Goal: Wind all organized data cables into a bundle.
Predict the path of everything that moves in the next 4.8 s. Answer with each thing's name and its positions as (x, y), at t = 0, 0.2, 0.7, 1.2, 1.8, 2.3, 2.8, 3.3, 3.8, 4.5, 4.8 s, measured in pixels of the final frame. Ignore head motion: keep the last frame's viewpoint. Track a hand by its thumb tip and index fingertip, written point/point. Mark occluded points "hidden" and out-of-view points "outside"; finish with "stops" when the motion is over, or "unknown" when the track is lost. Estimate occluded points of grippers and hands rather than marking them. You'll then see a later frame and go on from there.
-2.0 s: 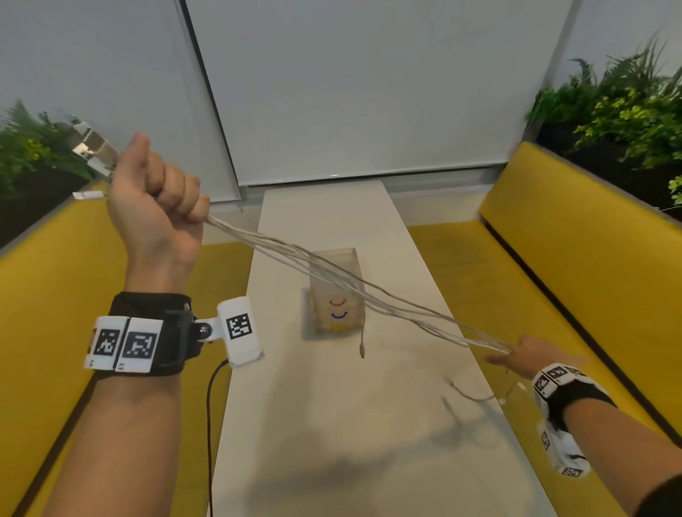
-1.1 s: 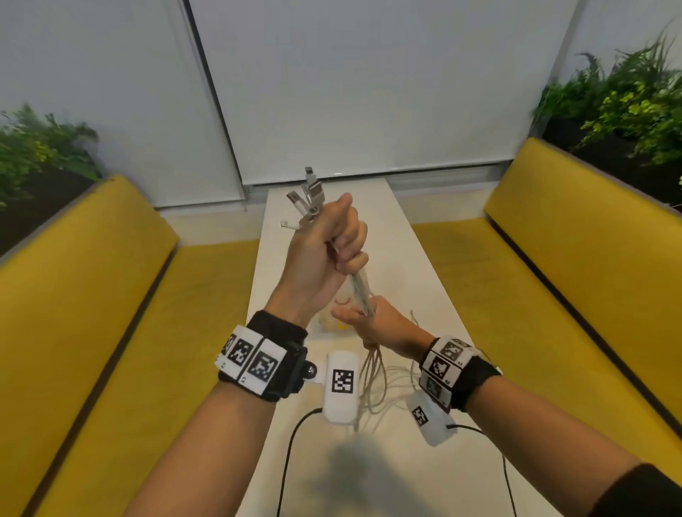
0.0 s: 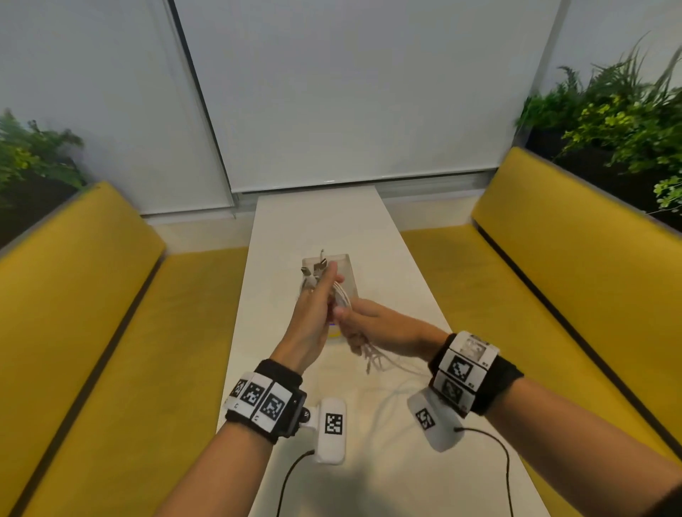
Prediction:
bundle of white data cables: (341, 301) (337, 296) (392, 335) (344, 315) (364, 305) (372, 339) (356, 310) (344, 291) (351, 276) (353, 333) (347, 324)
left hand: (333, 265)/(343, 281) (317, 232)/(329, 257) (410, 336)/(369, 360) (344, 292)/(348, 317) (368, 267)/(360, 300) (384, 355)/(353, 372) (365, 312)/(363, 327) (344, 259)/(350, 304) (363, 240)/(360, 282) (390, 366)/(378, 367) (393, 373)/(385, 361)
right hand: (335, 309)/(342, 327) (337, 318)/(347, 340) (376, 348)/(390, 352) (348, 316)/(352, 333) (339, 348)/(336, 344) (352, 335)/(356, 343) (355, 294)/(357, 300) (352, 295)/(354, 313) (330, 332)/(342, 348) (341, 302)/(335, 316) (361, 313)/(361, 328)

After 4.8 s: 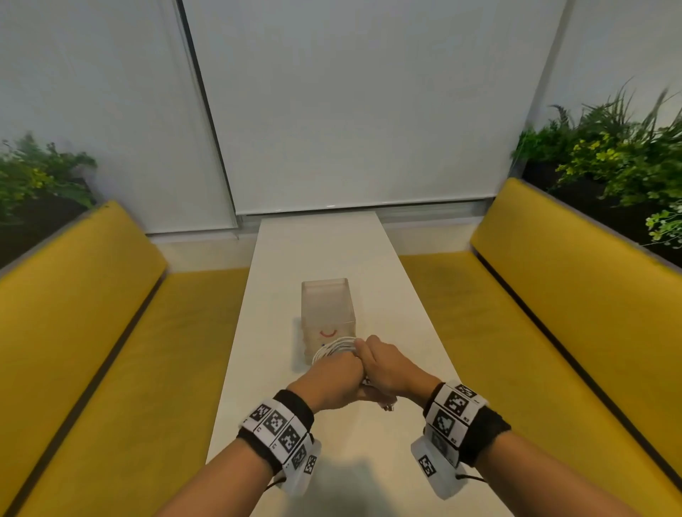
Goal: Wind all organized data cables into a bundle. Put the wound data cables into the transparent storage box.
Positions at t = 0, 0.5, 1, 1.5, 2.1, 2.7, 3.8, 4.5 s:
bundle of white data cables: (343, 350) (368, 314) (378, 300) (368, 295) (334, 310) (290, 345) (327, 329) (341, 342)
transparent storage box drawer: (327, 323) (327, 323) (327, 323) (327, 323) (327, 323) (327, 323) (331, 339) (337, 338)
left hand: (388, 400)/(379, 389) (357, 345)/(333, 324) (385, 358)/(394, 334) (371, 308)/(378, 310) (344, 326)/(345, 326) (296, 356)/(299, 350) (316, 344)/(317, 328) (324, 355)/(326, 336)
right hand: (356, 339)/(356, 354) (389, 298)/(382, 317) (398, 297)/(389, 302) (373, 303)/(355, 304) (344, 327)/(327, 324) (342, 345)/(343, 354) (332, 364)/(330, 365) (337, 365)/(332, 360)

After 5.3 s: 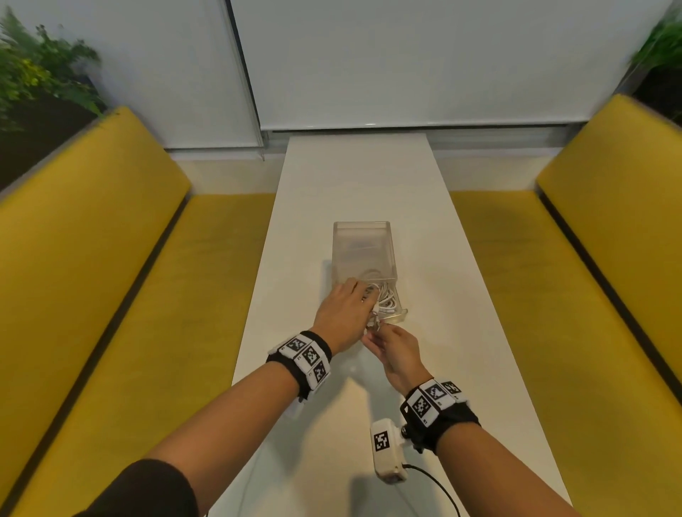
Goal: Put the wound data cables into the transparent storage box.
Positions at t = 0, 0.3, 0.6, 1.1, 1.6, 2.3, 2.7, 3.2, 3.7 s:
bundle of white data cables: (380, 297) (377, 295) (378, 295) (379, 286) (375, 290) (368, 282) stops
left hand: (368, 313)/(374, 287) (382, 326)/(381, 316) (375, 316)/(368, 320) (383, 299)/(376, 302) (366, 306)/(366, 304) (374, 313)/(375, 314) (386, 311)/(377, 310) (365, 322)/(360, 317) (352, 324)/(354, 303)

